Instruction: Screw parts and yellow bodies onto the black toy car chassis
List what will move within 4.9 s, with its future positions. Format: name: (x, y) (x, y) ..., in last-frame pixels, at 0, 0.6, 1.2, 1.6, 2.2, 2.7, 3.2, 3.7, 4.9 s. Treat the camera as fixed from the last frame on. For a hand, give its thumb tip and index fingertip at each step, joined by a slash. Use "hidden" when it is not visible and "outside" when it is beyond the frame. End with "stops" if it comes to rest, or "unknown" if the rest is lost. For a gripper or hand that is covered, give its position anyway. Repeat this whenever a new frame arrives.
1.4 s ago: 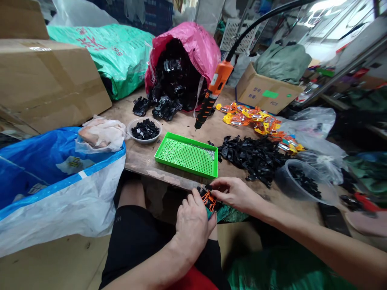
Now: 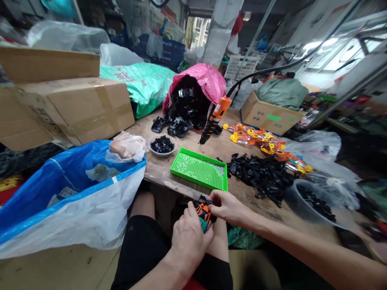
black, orange and yellow toy car: (203, 216) (200, 210) stops
orange electric screwdriver: (216, 118) (226, 119) (225, 128) (212, 135) (203, 139) (203, 139) (207, 137) (219, 152) (214, 162)
left hand: (205, 223)/(190, 202) (200, 215)/(186, 198) (201, 216)/(186, 198) (202, 217)/(187, 199) (202, 218)/(187, 200) (202, 218)/(187, 200) (203, 217)/(187, 200) (205, 216)/(189, 201) (203, 213)/(190, 204)
right hand: (209, 209)/(209, 207) (213, 129)/(218, 123) (209, 137)/(211, 132) (196, 140)/(200, 139) (192, 142)/(196, 144) (191, 143)/(195, 145) (195, 141)/(200, 142) (210, 159)/(216, 161) (203, 169)/(208, 170)

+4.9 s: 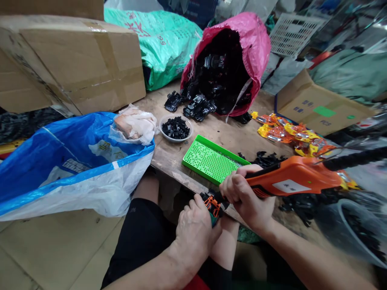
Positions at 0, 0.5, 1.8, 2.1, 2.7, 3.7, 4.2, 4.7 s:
orange electric screwdriver: (278, 181) (295, 158) (239, 138) (239, 138) (294, 147) (298, 193) (284, 189) (283, 181)
right hand: (233, 175)/(241, 177) (251, 149)/(257, 153) (215, 135)/(220, 140) (215, 135)/(220, 139) (251, 139)/(259, 148) (248, 181)/(255, 188) (238, 182)/(244, 186) (239, 172)/(245, 176)

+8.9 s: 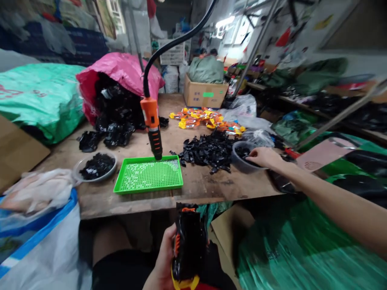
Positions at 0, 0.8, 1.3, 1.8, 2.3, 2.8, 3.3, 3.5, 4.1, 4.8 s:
black, orange and yellow toy car: (189, 246) (188, 246) (187, 246) (183, 249) (182, 246) (183, 248) (184, 249) (186, 250) (184, 257) (186, 251)
small black plastic pin: hidden hidden (236, 152) (203, 186) (200, 189) (177, 217) (179, 216) (179, 215) hidden hidden
left hand: (182, 223)/(199, 228) (180, 223)/(198, 225) (180, 223)/(196, 228) (174, 224)/(192, 229) (173, 223)/(192, 229) (174, 224)/(185, 228) (174, 223)/(188, 230) (175, 225)/(191, 232) (173, 228)/(196, 233) (177, 234)/(191, 234)

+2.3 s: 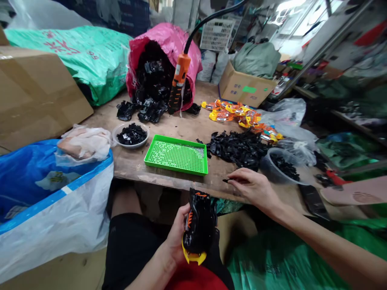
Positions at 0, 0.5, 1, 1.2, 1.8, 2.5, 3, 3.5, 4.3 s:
black, orange and yellow toy car: (200, 225) (200, 227) (201, 228) (202, 229) (203, 234) (203, 230) (204, 231) (201, 231) (205, 240)
small black plastic pin: (226, 180) (201, 198) (202, 198) (201, 198) hidden hidden hidden hidden hidden
black plastic cover piece: hidden hidden hidden hidden hidden hidden (237, 167) (238, 173) (220, 195)
left hand: (193, 202)/(212, 213) (193, 204)/(206, 211) (193, 204)/(208, 213) (194, 205)/(210, 216) (195, 207)/(217, 218) (197, 213)/(210, 218) (194, 215)/(198, 218) (199, 214)/(208, 220) (195, 213)/(219, 231)
right hand: (230, 181)/(227, 180) (207, 206)/(202, 204) (205, 203)/(205, 209) (204, 202)/(207, 210) (209, 206)/(204, 192) (212, 196)/(207, 191) (243, 170)/(238, 171) (240, 171)/(234, 171) (220, 199)/(218, 191)

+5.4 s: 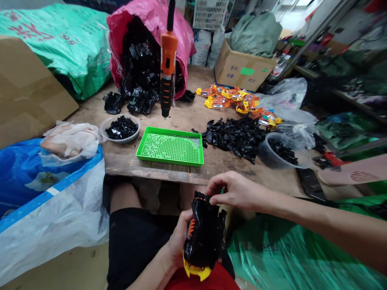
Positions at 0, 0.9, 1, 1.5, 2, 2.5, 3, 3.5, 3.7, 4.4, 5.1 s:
black, orange and yellow toy car: (204, 235) (193, 226) (188, 221) (176, 208) (171, 200) (171, 196) (172, 195) (173, 194) (172, 194) (173, 194) (174, 200)
orange electric screwdriver: (167, 73) (167, 73) (167, 73) (167, 73) (177, 82) (179, 90) (174, 102) (173, 105) (173, 105) (174, 103) (185, 128)
black plastic cover piece: (204, 197) (190, 191) (184, 187) hidden hidden hidden hidden hidden hidden hidden hidden
left hand: (196, 208)/(216, 224) (186, 198)/(208, 207) (181, 195)/(202, 202) (168, 188)/(185, 194) (163, 186)/(180, 190) (165, 183)/(176, 188) (164, 182)/(179, 186) (165, 182)/(179, 185) (164, 183)/(180, 184) (164, 183)/(179, 184) (165, 184)/(183, 188)
right hand: (210, 203)/(206, 199) (197, 195)/(195, 191) (192, 188)/(188, 186) (168, 112)/(173, 96) (155, 91)/(159, 83) (159, 92)/(162, 87) (157, 103)/(164, 106) (156, 106)/(163, 109) (156, 106)/(163, 109) (156, 105)/(163, 108) (159, 126)/(168, 127)

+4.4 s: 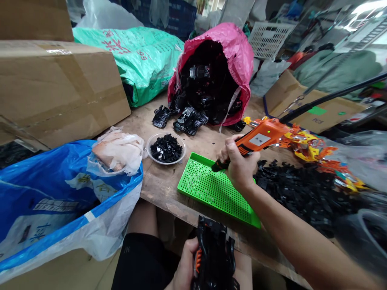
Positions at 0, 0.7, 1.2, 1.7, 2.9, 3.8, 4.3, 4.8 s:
black, orange and yellow toy car: (214, 258) (216, 272) (217, 269) (218, 268) (218, 269) (217, 262) stops
orange electric screwdriver: (251, 143) (343, 212) (336, 243) (327, 236) (306, 195) (252, 143) (248, 144) (248, 144)
left hand: (203, 233)/(222, 243) (203, 235)/(233, 258) (201, 234)/(233, 255) (201, 233)/(234, 254) (203, 231)/(234, 253) (206, 234)/(227, 246) (206, 230)/(227, 241) (206, 232)/(230, 246)
right hand: (226, 139)/(231, 142) (280, 209)/(294, 213) (267, 245)/(269, 249) (255, 235)/(259, 239) (251, 200)/(256, 201) (227, 139)/(234, 143) (225, 142)/(229, 145) (224, 142)/(229, 145)

